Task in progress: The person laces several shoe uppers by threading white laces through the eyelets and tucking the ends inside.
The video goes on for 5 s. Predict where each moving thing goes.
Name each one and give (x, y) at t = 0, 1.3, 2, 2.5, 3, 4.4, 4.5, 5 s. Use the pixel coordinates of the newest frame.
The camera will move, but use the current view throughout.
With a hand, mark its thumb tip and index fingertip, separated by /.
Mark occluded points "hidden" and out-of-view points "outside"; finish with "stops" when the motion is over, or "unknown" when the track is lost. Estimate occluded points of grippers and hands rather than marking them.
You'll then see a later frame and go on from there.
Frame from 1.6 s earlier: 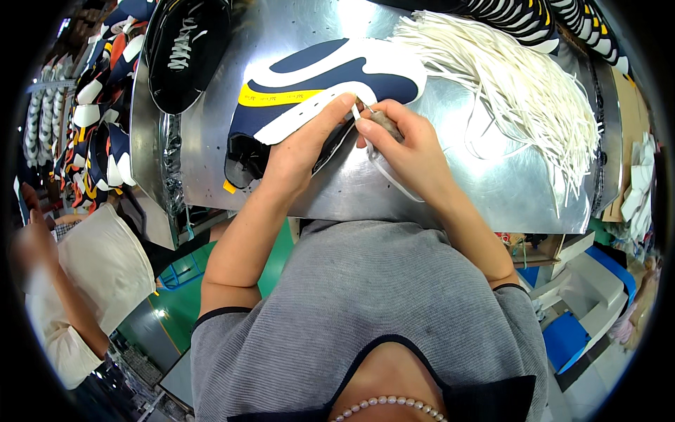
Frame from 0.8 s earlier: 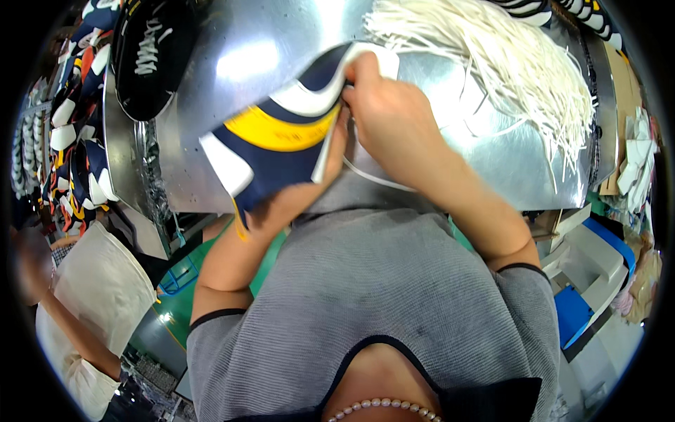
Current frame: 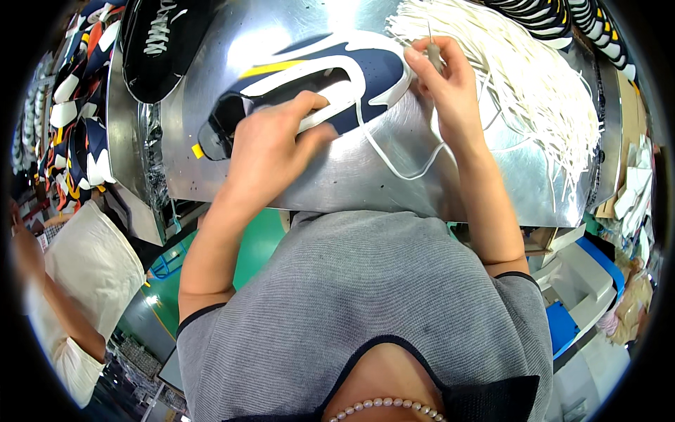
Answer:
navy, white and yellow shoe upper: (311, 84) (325, 90) (336, 97) (337, 97) (337, 109) (371, 125) (374, 130) (398, 109)
white shoelace: (403, 175) (373, 112) (369, 90) (371, 90) (373, 102) (204, 96) (204, 100) (398, 128)
lacing awl with wrapped handle: (433, 55) (399, 73) (401, 122) (400, 119) (390, 124) (474, 108) (477, 110) (500, 98)
left hand: (326, 129)/(316, 102) (347, 110)/(342, 91) (357, 96)/(345, 93) (358, 100)/(347, 94) (343, 119)/(355, 107) (102, 116)/(99, 116) (96, 124)/(93, 126) (382, 91)/(375, 84)
right hand: (408, 54)/(415, 57) (365, 74)/(365, 65) (386, 122)/(393, 115) (386, 118)/(394, 116) (398, 127)/(403, 120) (452, 111)/(454, 104) (455, 112)/(457, 105) (469, 89)/(471, 86)

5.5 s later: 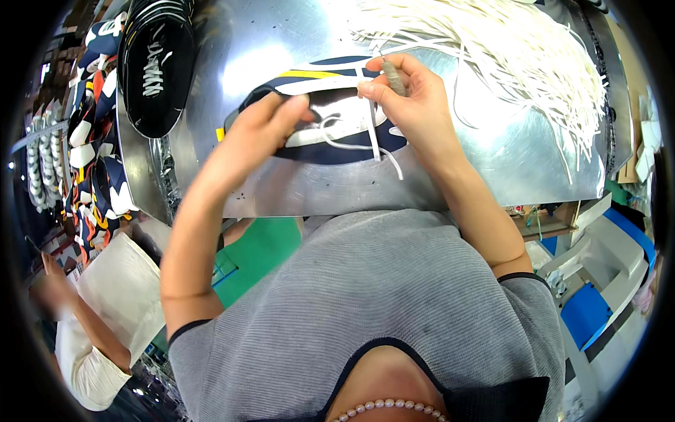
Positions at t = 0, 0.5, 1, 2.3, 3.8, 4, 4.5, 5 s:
navy, white and yellow shoe upper: (322, 111) (332, 106) (329, 102) (334, 115) (323, 119) (324, 122) (323, 129) (322, 121)
white shoelace: (369, 124) (373, 138) (373, 132) (369, 105) (355, 144) (359, 147) (354, 122) (351, 118)
lacing awl with wrapped handle: (392, 77) (386, 95) hidden hidden (358, 120) (363, 123) (362, 81) (386, 106)
left hand: (307, 107)/(303, 113) (355, 95)/(346, 86) (358, 104)/(358, 110) (350, 146)/(344, 142) (346, 156)/(338, 156) (350, 159)/(341, 157) (346, 119)/(315, 91) (332, 113)/(309, 99)
right hand: (360, 87)/(367, 72) (370, 101)/(382, 84) (374, 96)/(382, 88) (383, 59)/(387, 47) (359, 133)/(349, 119) (352, 125)/(347, 113) (340, 97)/(341, 93) (363, 110)/(370, 98)

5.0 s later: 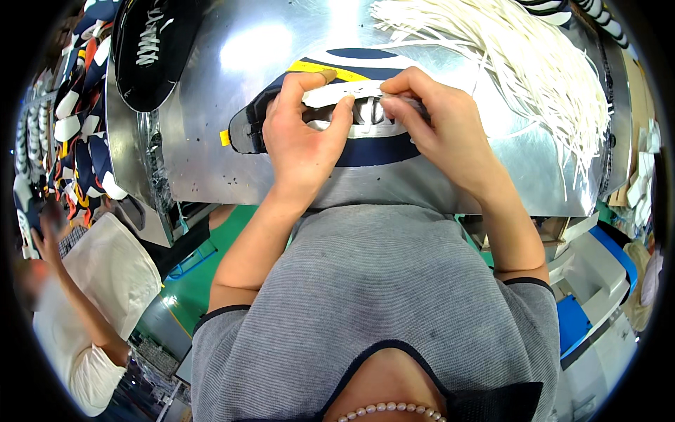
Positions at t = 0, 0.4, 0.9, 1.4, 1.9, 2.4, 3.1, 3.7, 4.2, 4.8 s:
navy, white and yellow shoe upper: (335, 108) (335, 99) (347, 108) (330, 76) (340, 57) (332, 77) (333, 78) (328, 93) (319, 100) (335, 98)
white shoelace: (369, 110) (372, 109) (376, 107) (378, 122) (381, 69) (376, 74) (371, 67) (362, 95) (366, 128) (373, 110)
lacing awl with wrapped handle: (409, 103) (417, 104) (426, 105) (447, 233) (397, 136) (415, 59) (400, 111) (386, 97) (373, 85) (381, 80)
left hand: (346, 101)/(324, 83) (349, 118)/(347, 94) (331, 97)/(321, 75) (354, 97)/(337, 85) (359, 90)/(345, 75) (360, 103)/(351, 79) (367, 98)/(343, 87) (354, 123)/(344, 121) (349, 130)/(352, 124) (355, 134)/(354, 128)
right hand: (385, 103)/(393, 91) (357, 106)/(367, 90) (405, 121)/(420, 104) (433, 193)/(432, 191) (370, 147)/(376, 152) (384, 53)/(385, 47) (395, 113)/(405, 111) (454, 121)/(461, 111) (364, 101)/(363, 88) (407, 27)/(399, 12)

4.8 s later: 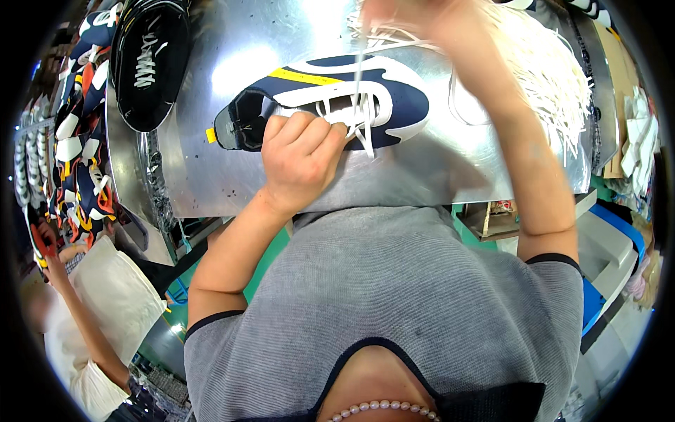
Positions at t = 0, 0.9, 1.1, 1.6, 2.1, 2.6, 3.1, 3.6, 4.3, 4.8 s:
navy, white and yellow shoe upper: (325, 103) (322, 115) (319, 112) (324, 122) (332, 119) (339, 99) (327, 109) (323, 110) (330, 115) (332, 116)
white shoelace: (359, 108) (362, 114) (360, 114) (360, 127) (369, 116) (367, 90) (356, 103) (350, 99) (358, 106) (363, 112)
lacing awl with wrapped handle: (366, 82) (377, 74) (390, 100) (407, 106) (423, 113) (378, 143) (383, 135) (372, 118) (385, 137) (383, 55)
left hand: (346, 136)/(344, 129) (348, 103)/(328, 79) (344, 105)/(324, 78) (335, 113)/(328, 82) (349, 122)/(344, 83) (338, 80)/(332, 64) (326, 136)/(318, 117) (340, 128)/(323, 117) (338, 142)/(328, 120) (330, 162)/(320, 136)
right hand: (382, 29)/(374, 17) (368, 85)/(374, 75) (378, 99)/(384, 96) (366, 107)/(370, 97) (395, 98)/(391, 81) (363, 151)/(355, 139) (348, 133)/(354, 135) (359, 125)/(369, 114) (386, 129)/(391, 129) (378, 59)/(383, 55)

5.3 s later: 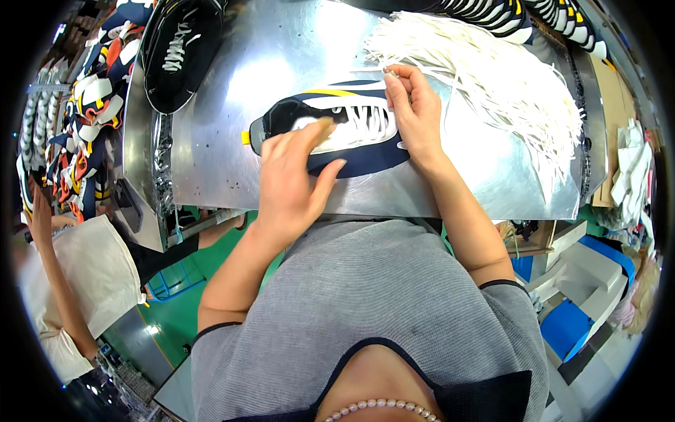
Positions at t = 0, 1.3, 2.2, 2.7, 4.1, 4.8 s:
navy, white and yellow shoe upper: (337, 127) (321, 135) hidden hidden hidden hidden
white shoelace: (364, 122) (348, 131) hidden hidden hidden hidden
lacing awl with wrapped handle: (390, 73) (370, 85) (510, 66) hidden hidden (384, 101)
navy, white and yellow shoe upper: hidden hidden hidden hidden (335, 135) (306, 121)
white shoelace: hidden hidden hidden hidden (644, 175) (377, 159)
stack of nested unlaced shoe uppers: (469, 13) (469, 13) (469, 13) outside (261, 25) (261, 25)
left hand: (331, 164)/(323, 129) (266, 187)/(258, 169) (249, 35)/(220, 22) outside (246, 102)/(272, 117) (337, 81)/(349, 106)
right hand: (384, 79)/(385, 75) (360, 90)/(364, 85) (490, 48)/(494, 43) (531, 1)/(526, 1) unknown

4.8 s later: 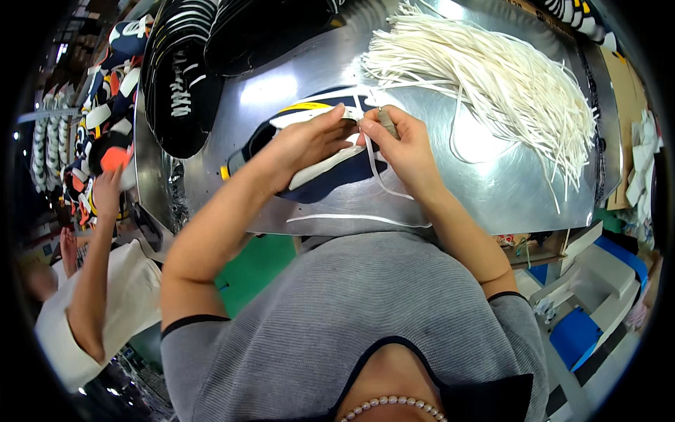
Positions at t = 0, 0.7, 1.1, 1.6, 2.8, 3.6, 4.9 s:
lacing awl with wrapped handle: (387, 123) (381, 140) (383, 140) (411, 95) (456, 252) (368, 103) hidden
navy, white and yellow shoe upper: (311, 146) (316, 127) (304, 139) (308, 123) (238, 72) (314, 150) (320, 157)
white shoelace: (382, 185) (377, 219) (402, 194) (412, 196) (409, 132) (348, 123) (347, 112)
left hand: (338, 105)/(354, 126) (342, 124)/(348, 120) (352, 143)/(354, 133) (325, 131)/(329, 123) (245, 57)/(235, 40) (348, 153)/(338, 149) (342, 159)/(346, 142)
right hand: (365, 123)/(362, 127) (367, 134)/(373, 128) (373, 140)/(379, 131) (389, 106)/(401, 87) (438, 259)/(445, 250) (342, 108)/(351, 100) (354, 159)/(358, 145)

